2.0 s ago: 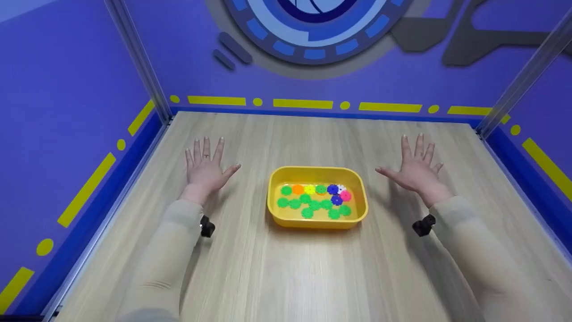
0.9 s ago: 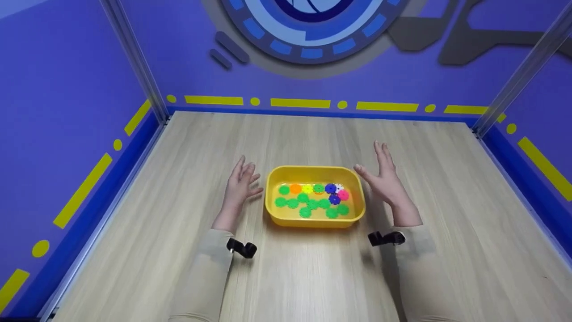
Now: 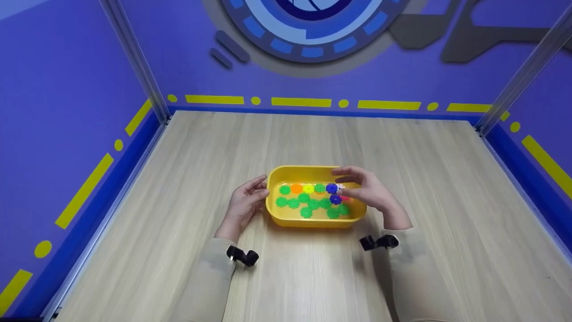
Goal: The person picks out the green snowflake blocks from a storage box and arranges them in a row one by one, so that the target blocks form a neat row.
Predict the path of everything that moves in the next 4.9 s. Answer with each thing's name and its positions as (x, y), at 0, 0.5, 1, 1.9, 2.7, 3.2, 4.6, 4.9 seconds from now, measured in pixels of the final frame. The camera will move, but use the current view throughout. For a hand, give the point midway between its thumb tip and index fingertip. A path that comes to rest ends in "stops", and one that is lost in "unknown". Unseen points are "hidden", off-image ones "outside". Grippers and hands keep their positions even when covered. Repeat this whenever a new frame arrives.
green snowflake block: (325, 204) (325, 204) (325, 204) (324, 203) (322, 204) (324, 202) (343, 182) (352, 178)
right hand: (339, 185) (326, 194) (327, 201) (327, 206) (329, 207) (328, 205) (347, 185) (356, 180)

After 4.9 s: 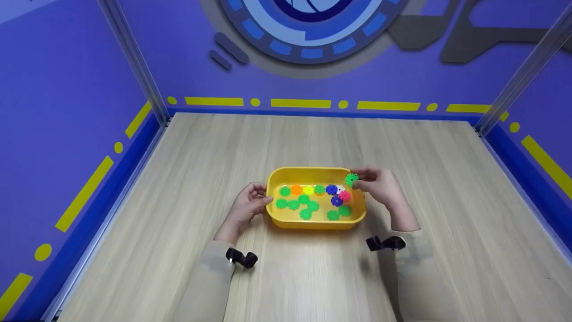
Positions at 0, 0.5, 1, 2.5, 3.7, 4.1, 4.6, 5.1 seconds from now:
green snowflake block: (351, 180) (370, 174) (374, 181) (367, 190) stops
right hand: (355, 181) (375, 175) (378, 182) (376, 186) (375, 176) (366, 174) (348, 185) (333, 200)

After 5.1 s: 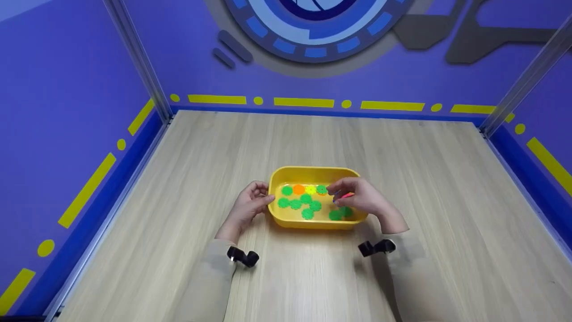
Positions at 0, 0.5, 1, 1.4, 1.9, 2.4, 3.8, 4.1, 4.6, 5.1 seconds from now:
green snowflake block: (335, 216) (335, 216) (333, 215) (334, 214) (333, 210) (336, 201) (362, 180) (370, 178) (377, 178) (378, 183)
right hand: (335, 200) (334, 211) (335, 216) (335, 217) (335, 211) (339, 201) (367, 180) (376, 178) (383, 178) (385, 182)

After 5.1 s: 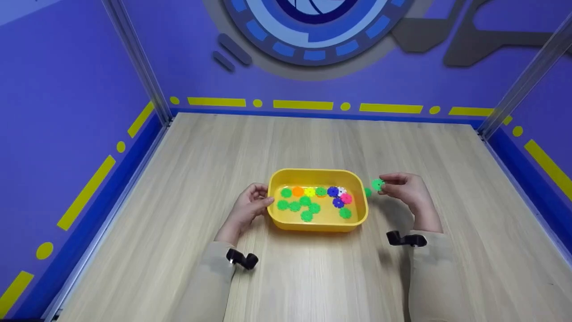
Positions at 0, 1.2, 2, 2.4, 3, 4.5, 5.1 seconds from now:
right hand: (384, 184) (384, 191) (387, 189) (389, 188) (385, 181) (343, 200) (344, 209)

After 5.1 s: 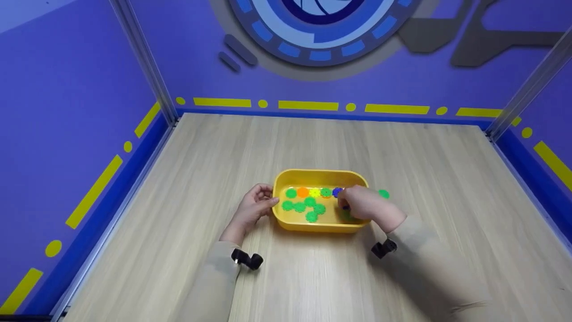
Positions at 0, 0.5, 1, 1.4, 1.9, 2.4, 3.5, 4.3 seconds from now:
green snowflake block: (348, 215) (341, 214) (334, 216) (336, 210) (340, 205) (345, 201) (361, 191) (380, 185)
right hand: (349, 210) (342, 214) (337, 217) (339, 211) (345, 205) (349, 201) (367, 192) (385, 184)

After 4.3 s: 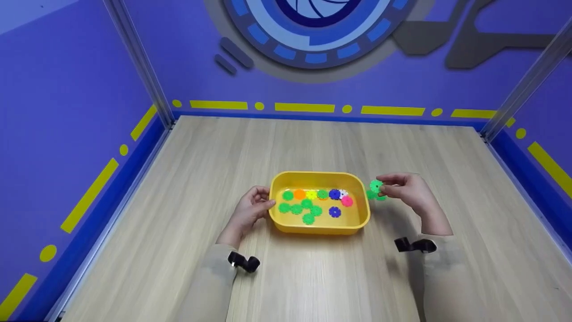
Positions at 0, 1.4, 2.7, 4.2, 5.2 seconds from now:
green snowflake block: (376, 186) (392, 192) stops
right hand: (381, 186) (398, 193) (400, 193) (395, 185) (385, 179)

